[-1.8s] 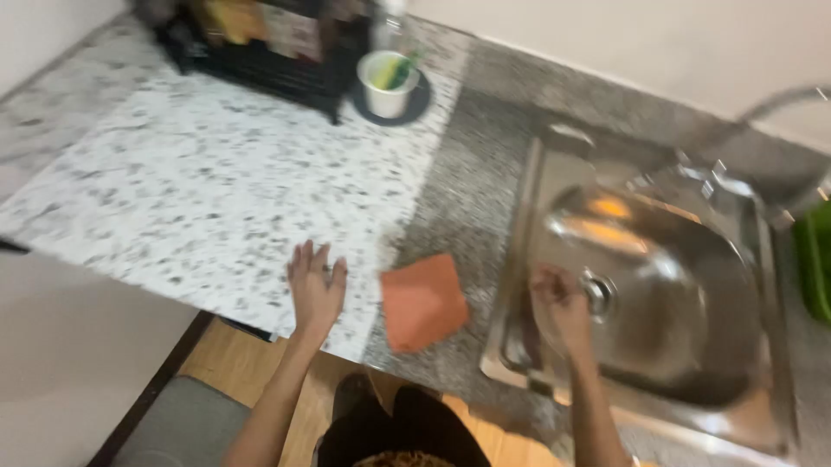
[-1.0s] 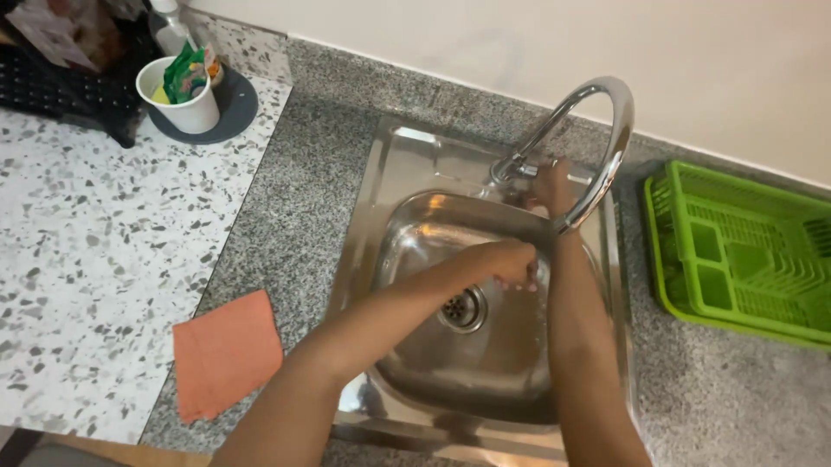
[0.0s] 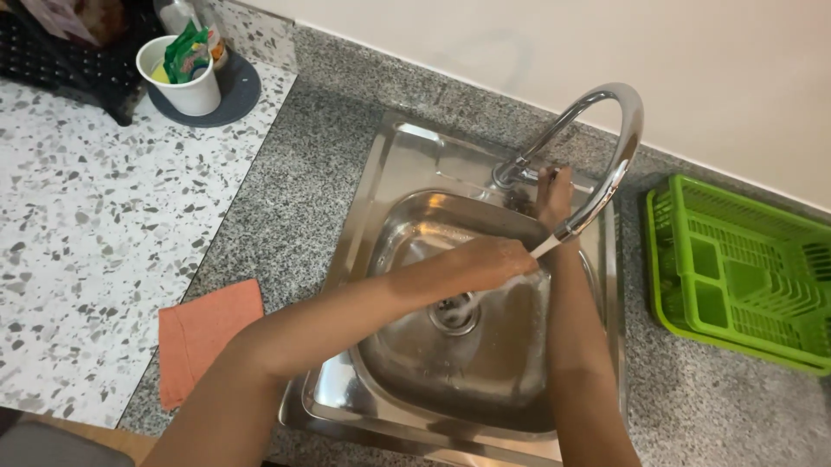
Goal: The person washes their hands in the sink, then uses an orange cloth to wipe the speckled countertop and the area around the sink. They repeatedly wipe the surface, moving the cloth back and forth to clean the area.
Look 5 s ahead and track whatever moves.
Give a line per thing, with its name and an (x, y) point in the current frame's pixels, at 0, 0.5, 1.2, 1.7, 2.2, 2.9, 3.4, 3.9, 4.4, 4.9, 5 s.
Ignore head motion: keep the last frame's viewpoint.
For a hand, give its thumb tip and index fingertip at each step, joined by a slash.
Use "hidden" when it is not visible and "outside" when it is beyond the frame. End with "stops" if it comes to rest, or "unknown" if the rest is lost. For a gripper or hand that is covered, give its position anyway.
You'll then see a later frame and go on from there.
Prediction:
orange cloth: (205, 335) (205, 335) (205, 335) (205, 335) (183, 214) (139, 203) (76, 267) (10, 284) (76, 261) (123, 205) (124, 174)
left hand: (520, 268)/(519, 275) (544, 295)/(541, 288) (455, 237)/(459, 228) (248, 253)/(255, 229) outside outside outside outside outside outside outside
right hand: (545, 165)/(551, 171) (541, 160)/(544, 169) (539, 161)/(544, 166) (307, 302)/(310, 286) (146, 228)/(156, 187) (93, 210)/(104, 169) (45, 278)/(28, 282) outside (56, 217)/(98, 210) (93, 227)/(100, 181) (84, 193)/(106, 149)

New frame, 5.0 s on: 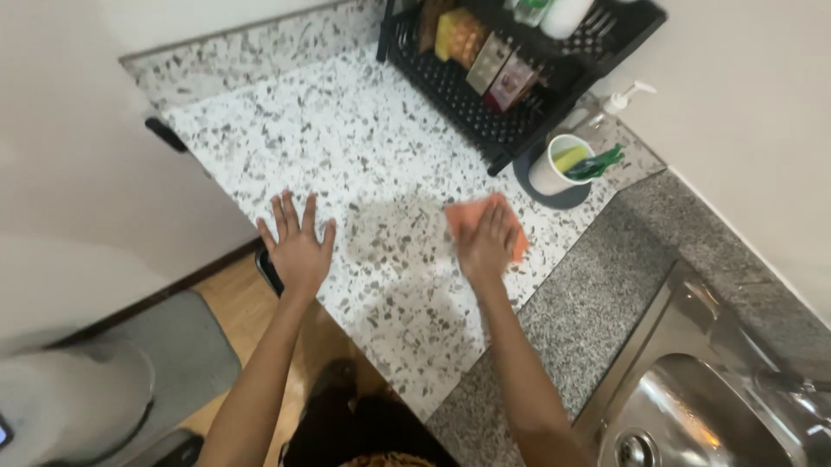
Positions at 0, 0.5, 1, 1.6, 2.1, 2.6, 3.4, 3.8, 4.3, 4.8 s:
orange cloth: (487, 228) (450, 273) (372, 217) (387, 156) (431, 173) (349, 169) (444, 388) (517, 360) (610, 325) (610, 355)
left hand: (333, 225)/(311, 200) (331, 223)/(312, 200) (312, 219)/(307, 194) (307, 219)/(307, 193) (315, 223)/(310, 196) (310, 227)/(308, 198) (315, 225)/(314, 200) (313, 230)/(311, 207) (324, 232)/(322, 209) (327, 227)/(325, 202)
right hand: (458, 230)/(488, 206) (438, 275)/(443, 237) (342, 240)/(361, 196) (354, 169)/(377, 139) (407, 187)/(422, 156) (315, 200)/(334, 148) (450, 386)/(415, 373) (556, 359)/(564, 332) (594, 313)/(624, 298) (585, 346)/(600, 335)

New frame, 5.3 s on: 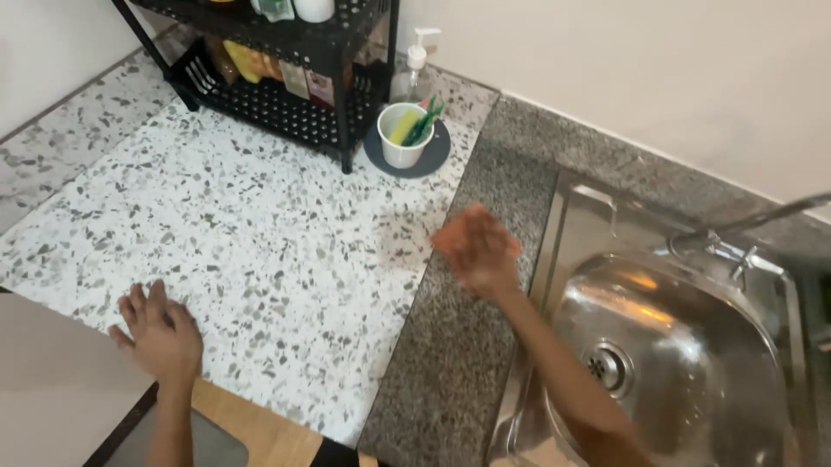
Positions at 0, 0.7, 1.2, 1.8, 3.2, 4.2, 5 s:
orange cloth: (475, 237) (444, 211) (370, 260) (372, 345) (370, 335) (286, 231) (192, 199)
left hand: (170, 304)/(159, 281) (166, 301)/(154, 281) (170, 312)/(156, 290) (340, 313)/(346, 296) (390, 315)/(394, 310) (253, 228)/(275, 225) (147, 198)/(152, 195)
right hand: (464, 247)/(477, 214) (423, 211)/(444, 183) (354, 259)/(365, 241) (405, 306)/(348, 308) (478, 316)/(516, 301) (476, 320)/(510, 303) (468, 319)/(508, 303)

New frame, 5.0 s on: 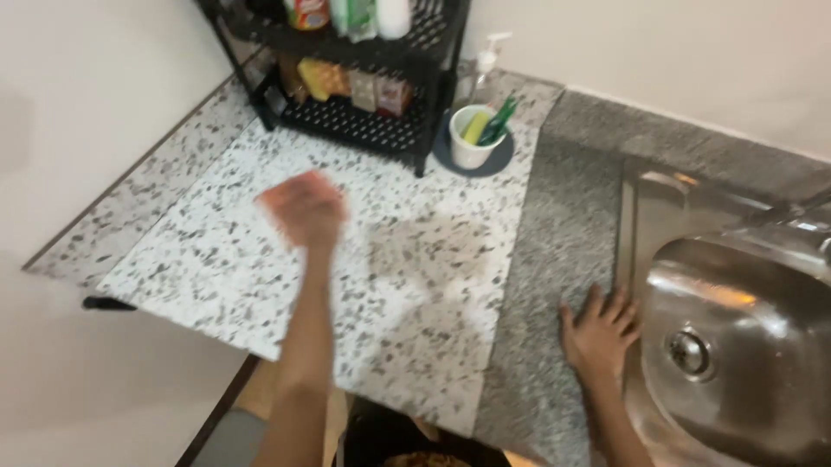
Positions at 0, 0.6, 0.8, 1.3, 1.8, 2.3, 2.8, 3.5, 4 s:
orange cloth: (303, 205) (296, 185) (331, 177) (378, 263) (310, 290) (286, 282) (263, 270) (246, 304) (283, 177)
left hand: (264, 207)/(273, 203) (320, 184)/(301, 161) (366, 176)/(342, 148) (396, 292)/(397, 273) (294, 265)/(304, 256) (293, 270)/(288, 253) (269, 258)/(271, 273) (263, 304)/(247, 292) (305, 167)/(279, 155)
right hand: (563, 303)/(598, 286) (550, 319)/(591, 302) (550, 317)/(590, 300) stops

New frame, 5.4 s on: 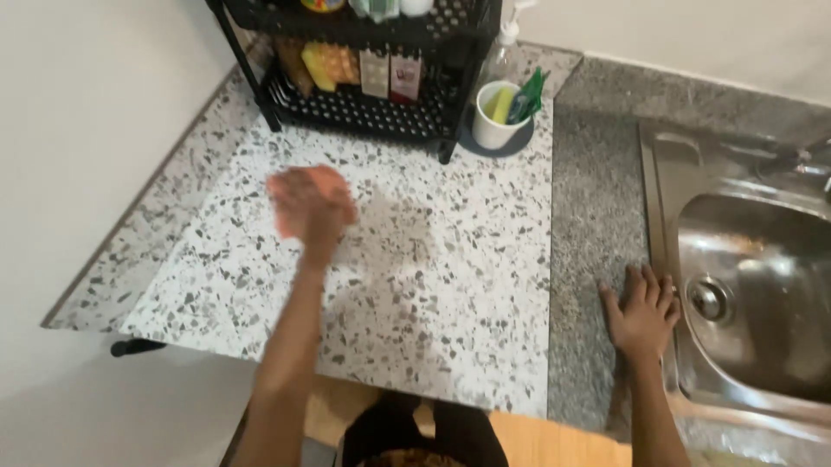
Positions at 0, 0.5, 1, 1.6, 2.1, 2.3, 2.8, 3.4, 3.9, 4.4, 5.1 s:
orange cloth: (310, 200) (358, 332) (430, 287) (432, 353) (481, 383) (477, 348) (524, 332) (470, 305) (509, 204) (457, 292) (457, 308)
left hand: (329, 195)/(297, 172) (384, 330)/(385, 342) (443, 274)/(429, 268) (406, 400)/(417, 370) (447, 339)/(458, 326) (433, 302)/(423, 274) (357, 279)/(332, 248) (354, 277)/(328, 246) stops
right hand: (603, 285)/(633, 267) (608, 289)/(635, 270) (603, 293)/(632, 276) (462, 407)/(454, 382) (525, 357)/(518, 349) (516, 314)/(519, 306) (492, 337)/(493, 295) (439, 323)/(437, 282) (478, 195)/(501, 175) (429, 298)/(428, 259) (425, 317)/(438, 273)

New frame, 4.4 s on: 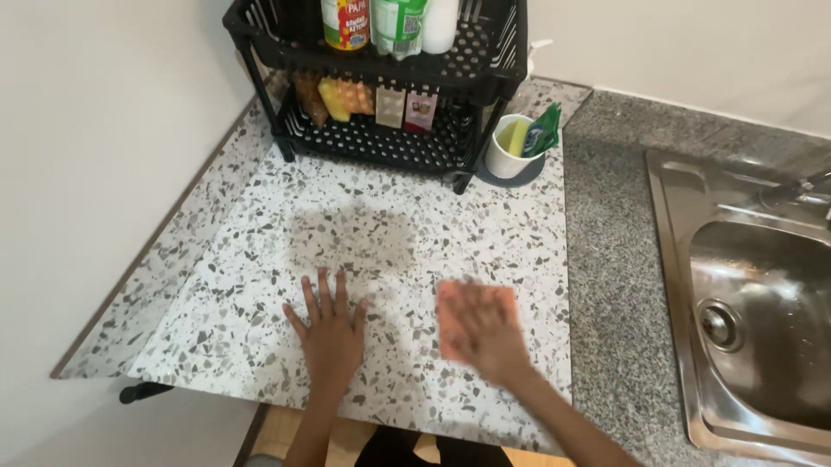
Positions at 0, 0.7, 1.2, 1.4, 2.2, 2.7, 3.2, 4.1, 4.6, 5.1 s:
orange cloth: (476, 320) (477, 336) (623, 294) (572, 320) (643, 413) (646, 380) (607, 330) (572, 266) (615, 175) (574, 274)
left hand: (366, 304)/(339, 270) (367, 300)/(341, 267) (369, 302)/(342, 270) (370, 300)/(343, 269) (371, 305)/(344, 274) (369, 301)/(343, 269) (372, 280)/(322, 269) (395, 269)/(345, 258) stops
right hand: (447, 326)/(445, 286) (443, 347)/(455, 299) (587, 275)/(617, 259) (544, 329)/(561, 283) (661, 401)/(644, 386) (596, 370)/(635, 345) (569, 340)/(584, 305) (539, 289)/(539, 246) (574, 175)/(588, 154) (550, 284)/(538, 275)

